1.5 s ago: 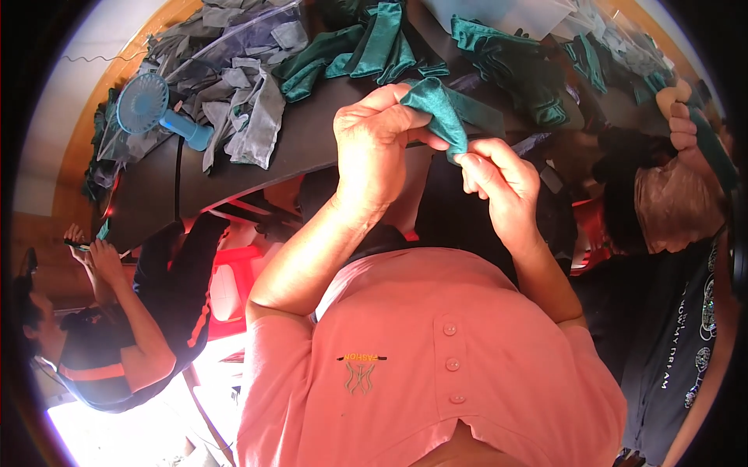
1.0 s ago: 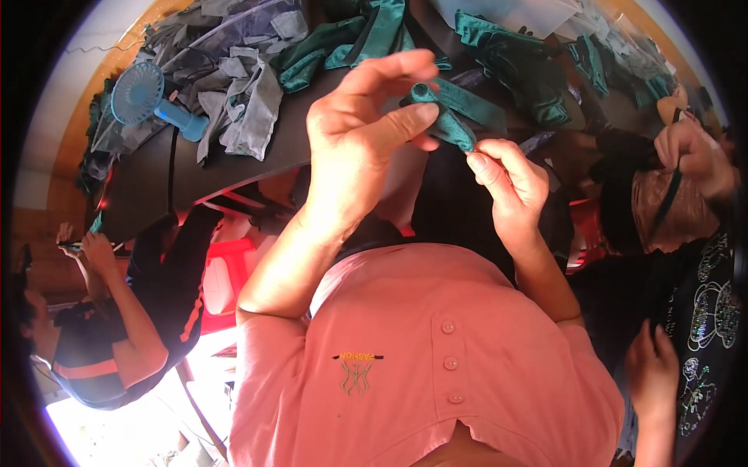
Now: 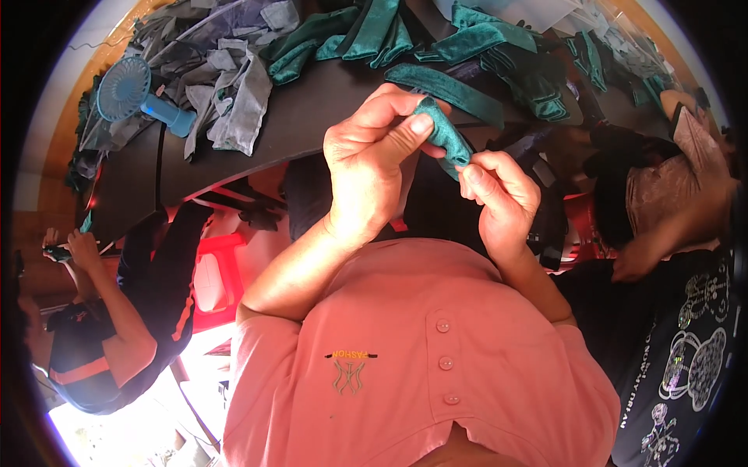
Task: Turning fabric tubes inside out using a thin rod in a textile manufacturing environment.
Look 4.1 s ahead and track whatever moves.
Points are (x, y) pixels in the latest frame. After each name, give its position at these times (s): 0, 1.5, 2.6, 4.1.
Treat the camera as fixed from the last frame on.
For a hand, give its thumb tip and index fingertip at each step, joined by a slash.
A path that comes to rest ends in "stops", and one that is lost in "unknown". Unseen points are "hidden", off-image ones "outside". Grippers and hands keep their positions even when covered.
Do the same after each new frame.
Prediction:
green velvet fabric tube: (445, 134) (450, 140) (463, 143) hidden
left hand: (428, 120)/(440, 108) (445, 152)/(441, 135) (469, 133)/(461, 120) (356, 79)/(356, 73)
right hand: (469, 171)/(466, 171) (476, 177)/(476, 175) (511, 147)/(513, 122) outside

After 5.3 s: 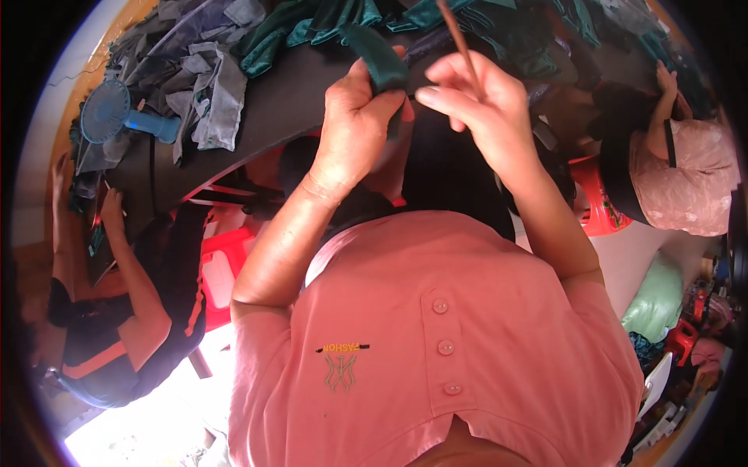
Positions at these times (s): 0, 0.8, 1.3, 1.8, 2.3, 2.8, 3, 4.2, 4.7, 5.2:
green velvet fabric tube: (383, 64) (391, 79) (399, 87) (382, 113) (391, 114) (428, 102) (441, 103) (449, 120) (453, 118) (449, 123)
thin wooden rod: (463, 51) (433, 77) (447, 83) (431, 75) (441, 138) hidden hidden hidden hidden hidden
left hand: (398, 92)/(404, 74) (394, 106)/(389, 68) (395, 98)/(394, 95) (372, 100)/(373, 101) (392, 109)/(388, 109) (430, 139)/(427, 126) (402, 114)/(384, 70) (412, 96)/(429, 86) (412, 102)/(429, 92) (425, 102)/(439, 95)
right hand: (427, 93)/(438, 86) (396, 77)/(400, 46) (409, 74)/(418, 48) (429, 95)/(433, 102) (448, 146)/(455, 170) (446, 122)/(448, 134) (460, 127)/(459, 131) (475, 142)/(471, 140) (478, 142)/(482, 139) (466, 146)/(467, 149)

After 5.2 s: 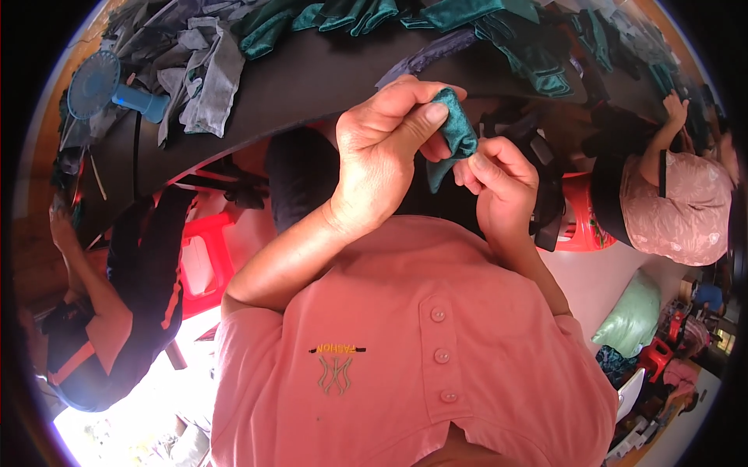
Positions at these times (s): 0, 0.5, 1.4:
left hand: (441, 108)/(457, 104) (443, 106)/(462, 100) (437, 113)/(438, 124)

